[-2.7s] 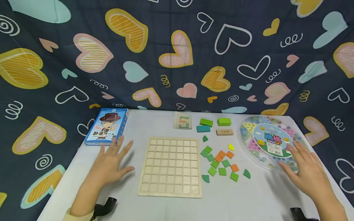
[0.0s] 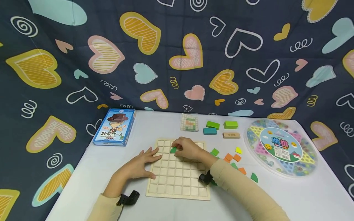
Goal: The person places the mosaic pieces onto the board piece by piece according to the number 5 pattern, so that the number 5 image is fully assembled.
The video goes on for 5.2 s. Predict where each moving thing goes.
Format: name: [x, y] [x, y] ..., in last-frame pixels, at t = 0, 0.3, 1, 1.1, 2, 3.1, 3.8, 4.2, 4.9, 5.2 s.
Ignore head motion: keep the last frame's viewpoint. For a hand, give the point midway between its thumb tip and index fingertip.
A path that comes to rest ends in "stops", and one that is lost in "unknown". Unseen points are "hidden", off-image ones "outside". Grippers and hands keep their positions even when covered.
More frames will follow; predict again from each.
orange square tile: [229, 157] [229, 157] [229, 157] [229, 155] [173, 156] stops
orange square tile: [226, 160] [226, 160] [226, 160] [226, 160] [226, 160] [225, 161] [203, 157] [175, 160] [171, 164] [171, 163]
right hand: [171, 150] [192, 143] [226, 157] [226, 156] [169, 157] [222, 160] [200, 158] [171, 160] [168, 164] [186, 159]

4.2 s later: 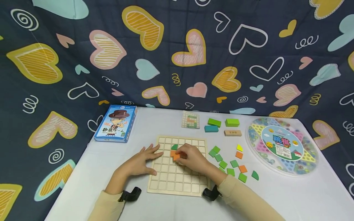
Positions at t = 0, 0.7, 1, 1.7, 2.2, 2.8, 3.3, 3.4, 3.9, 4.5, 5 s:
orange square tile: [239, 155] [239, 155] [239, 155] [240, 155] [236, 152] [186, 157] [181, 161] stops
orange square tile: [243, 169] [243, 169] [243, 169] [243, 169] [243, 169] [243, 169] [243, 169] [243, 169] [243, 168] [243, 168] [222, 161]
right hand: [173, 158] [170, 162] [188, 156] [238, 155] [233, 153] [184, 158] [178, 162] [179, 162] [223, 161] [241, 168] [219, 162]

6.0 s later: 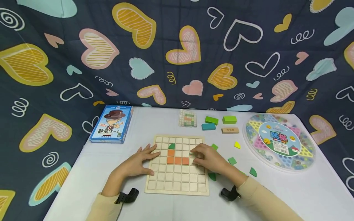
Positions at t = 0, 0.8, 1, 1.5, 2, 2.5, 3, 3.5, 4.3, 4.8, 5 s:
light green square tile: [215, 147] [215, 147] [209, 145] [180, 147] stops
green square tile: [210, 151] [210, 151] [210, 151] [210, 151] [210, 151] [210, 151] [210, 151] [205, 148] [186, 147] stops
right hand: [190, 156] [212, 147] [205, 145] [177, 146] [177, 144] [204, 147] [208, 153] [202, 148] [183, 147] [209, 148] [215, 152]

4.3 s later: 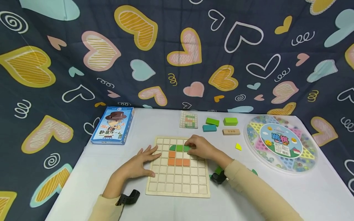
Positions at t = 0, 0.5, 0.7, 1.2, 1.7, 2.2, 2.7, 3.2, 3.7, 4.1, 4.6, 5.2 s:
green square tile: [218, 158] [218, 158] [218, 158] [217, 153] [196, 149] stops
yellow quarter-circle tile: [238, 147] [238, 147] [238, 147] [238, 147] [238, 147] [238, 147] [238, 147] [237, 146] [229, 149] [200, 161] [192, 162] [193, 163]
right hand: [184, 148] [210, 149] [216, 154] [215, 153] [195, 149] [192, 149] [223, 144] [235, 145] [226, 149] [197, 160] [189, 162] [218, 156]

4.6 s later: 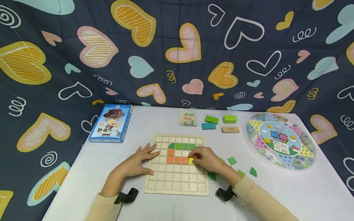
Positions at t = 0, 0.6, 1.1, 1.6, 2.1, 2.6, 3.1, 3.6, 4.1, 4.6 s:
dark green square tile: [232, 161] [233, 161] [233, 161] [204, 167] [193, 169] stops
light green square tile: [222, 160] [222, 160] [222, 160] [222, 160] [222, 160] [222, 160] [221, 161] [200, 172] [193, 177] [193, 176]
right hand: [188, 160] [217, 154] [231, 161] [202, 167] [189, 170] [217, 159] [218, 161] [198, 173] [191, 178] [217, 168]

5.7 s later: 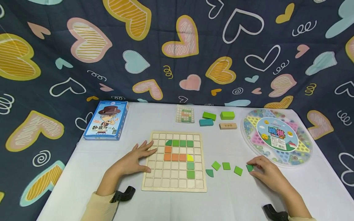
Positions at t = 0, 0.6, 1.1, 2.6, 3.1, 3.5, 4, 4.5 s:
dark green quarter-circle tile: [250, 168] [234, 169] [198, 182] [191, 183] stops
light green square tile: [216, 166] [216, 166] [216, 166] [216, 166] [216, 166] [216, 166] [202, 175] [183, 182]
right hand: [246, 168] [230, 170] [194, 184] [187, 184] [205, 170] [213, 166] [199, 176] [179, 184]

